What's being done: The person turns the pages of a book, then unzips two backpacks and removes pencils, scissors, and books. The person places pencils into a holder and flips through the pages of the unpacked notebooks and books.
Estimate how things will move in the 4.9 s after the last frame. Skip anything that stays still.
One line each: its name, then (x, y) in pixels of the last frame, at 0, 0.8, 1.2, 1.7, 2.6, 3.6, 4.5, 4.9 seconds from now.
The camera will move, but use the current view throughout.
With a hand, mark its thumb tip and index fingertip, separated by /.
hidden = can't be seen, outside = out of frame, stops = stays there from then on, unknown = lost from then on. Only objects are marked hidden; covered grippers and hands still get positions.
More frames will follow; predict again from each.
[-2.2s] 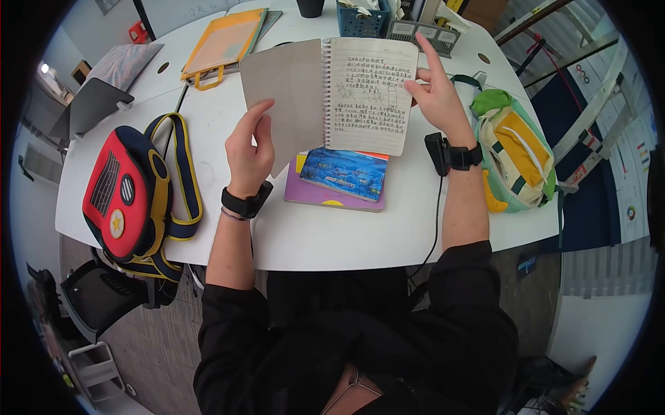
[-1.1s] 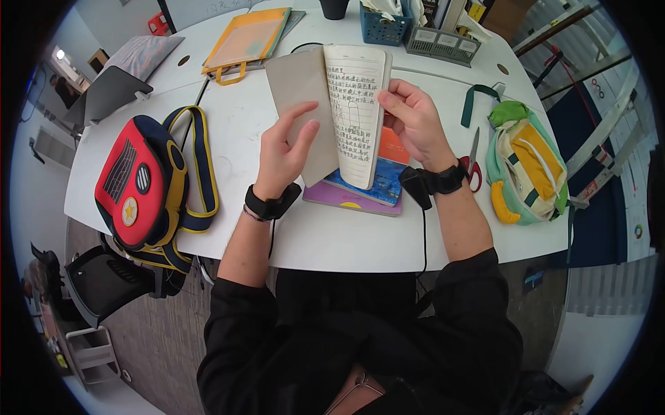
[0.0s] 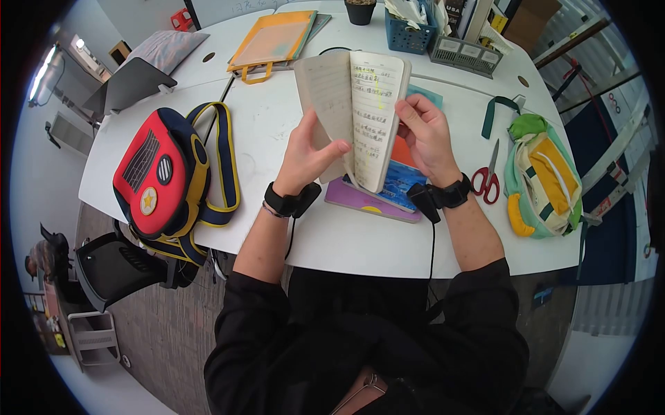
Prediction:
lavender spiral notebook: (351, 116) (372, 107) (372, 106) (369, 108) (358, 117) (373, 108) (376, 117) (375, 119)
left hand: (352, 141)/(335, 102) (329, 115)/(325, 106) (315, 109)/(322, 112) (309, 107)/(310, 106) (325, 122)/(296, 85) (297, 102)/(313, 106) (316, 109)/(331, 114) (330, 115)/(315, 96)
right hand: (402, 103)/(394, 106) (450, 87)/(445, 87) (451, 88)/(444, 90) (450, 86)/(442, 89) (421, 96)/(416, 100) (447, 88)/(440, 92) (444, 95)/(436, 96) (436, 99)/(434, 99)

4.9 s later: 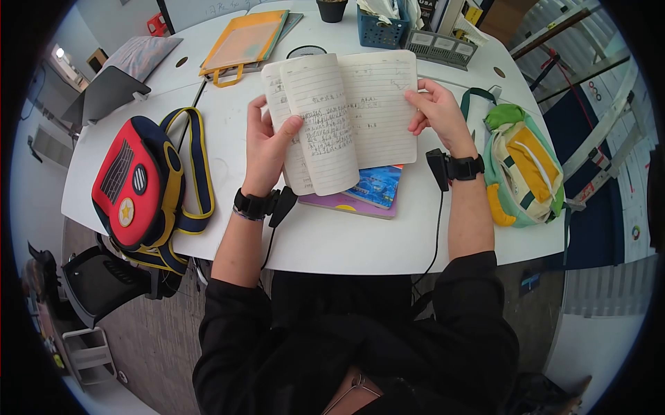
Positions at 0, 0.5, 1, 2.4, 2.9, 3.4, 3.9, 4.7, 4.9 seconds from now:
lavender spiral notebook: (344, 116) (341, 117) (338, 117) (341, 101) (338, 103) (342, 104) (337, 114) stops
left hand: (297, 115)/(282, 96) (290, 113)/(275, 90) (281, 111)/(290, 107) (269, 105)/(273, 100) (272, 112)/(252, 88) (271, 112)/(261, 87) (261, 104)/(277, 94) (276, 112)/(263, 90) (276, 112)/(260, 89)

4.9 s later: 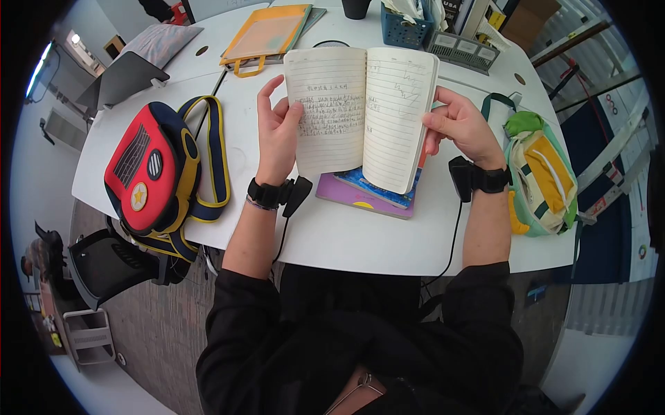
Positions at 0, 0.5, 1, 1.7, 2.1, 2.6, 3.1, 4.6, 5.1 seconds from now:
right hand: (424, 117)/(414, 104) (424, 119)/(412, 105) (423, 114)/(413, 102) (422, 116)/(418, 116) (423, 121)/(417, 122) (412, 121)/(406, 123) (429, 117)/(424, 119) (439, 115)/(437, 119) (437, 116)/(435, 119)

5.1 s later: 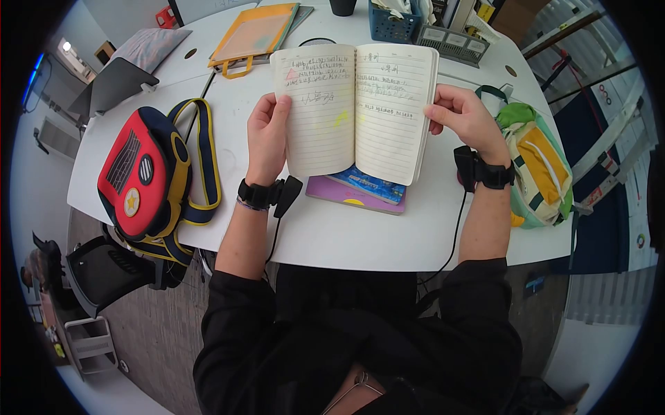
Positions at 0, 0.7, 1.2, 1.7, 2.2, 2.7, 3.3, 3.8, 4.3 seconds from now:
lavender spiral notebook: (354, 109) (347, 111) (350, 109) (361, 107) (382, 110) (359, 111) (265, 130) stops
orange and blue paperback book: (369, 184) (369, 184) (369, 184) (369, 184) (369, 184) (369, 184) (381, 146) (383, 136) (375, 126)
left hand: (285, 97)/(293, 97) (270, 93)/(282, 83) (283, 101)/(278, 85) (288, 105)/(273, 80) (317, 129)/(340, 112) (328, 126)/(325, 112) (287, 125)/(290, 109) (338, 147)/(339, 131) (349, 153)/(343, 108)
right hand: (425, 109)/(423, 113) (408, 109)/(401, 110) (417, 109)/(412, 111) (440, 105)/(439, 111) (436, 104)/(436, 112) (404, 104)/(397, 107) (414, 118)/(424, 109) (413, 100)/(420, 80) (369, 112)/(367, 100)

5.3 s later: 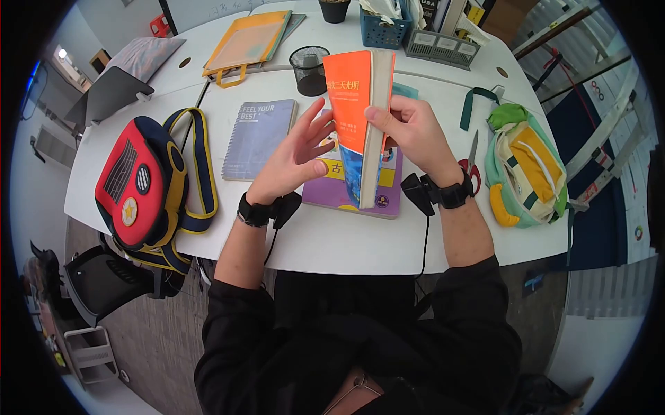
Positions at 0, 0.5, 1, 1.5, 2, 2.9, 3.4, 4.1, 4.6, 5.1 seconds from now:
orange and blue paperback book: (359, 124) (350, 123) (352, 122) (351, 123) stops
left hand: (325, 165)/(323, 102) (313, 133)/(311, 113) (286, 120)/(275, 91) (283, 120)/(270, 93) (280, 122)/(273, 96) (281, 122)/(274, 96) (281, 121)/(274, 96) (281, 123)/(274, 97) (289, 113)/(277, 95) (260, 104)/(275, 92)
right hand: (368, 110)/(362, 115) (406, 110)/(398, 113) (417, 116)/(407, 115) unknown

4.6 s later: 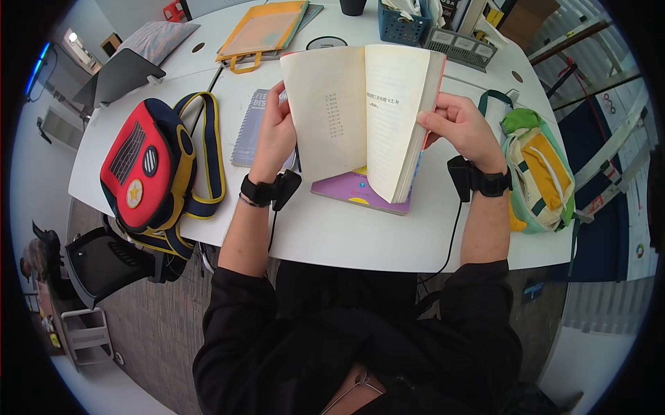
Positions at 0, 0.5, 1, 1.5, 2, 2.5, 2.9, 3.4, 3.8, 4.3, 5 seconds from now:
left hand: (305, 101)/(293, 83) (276, 90)/(292, 79) (286, 91)/(300, 82) stops

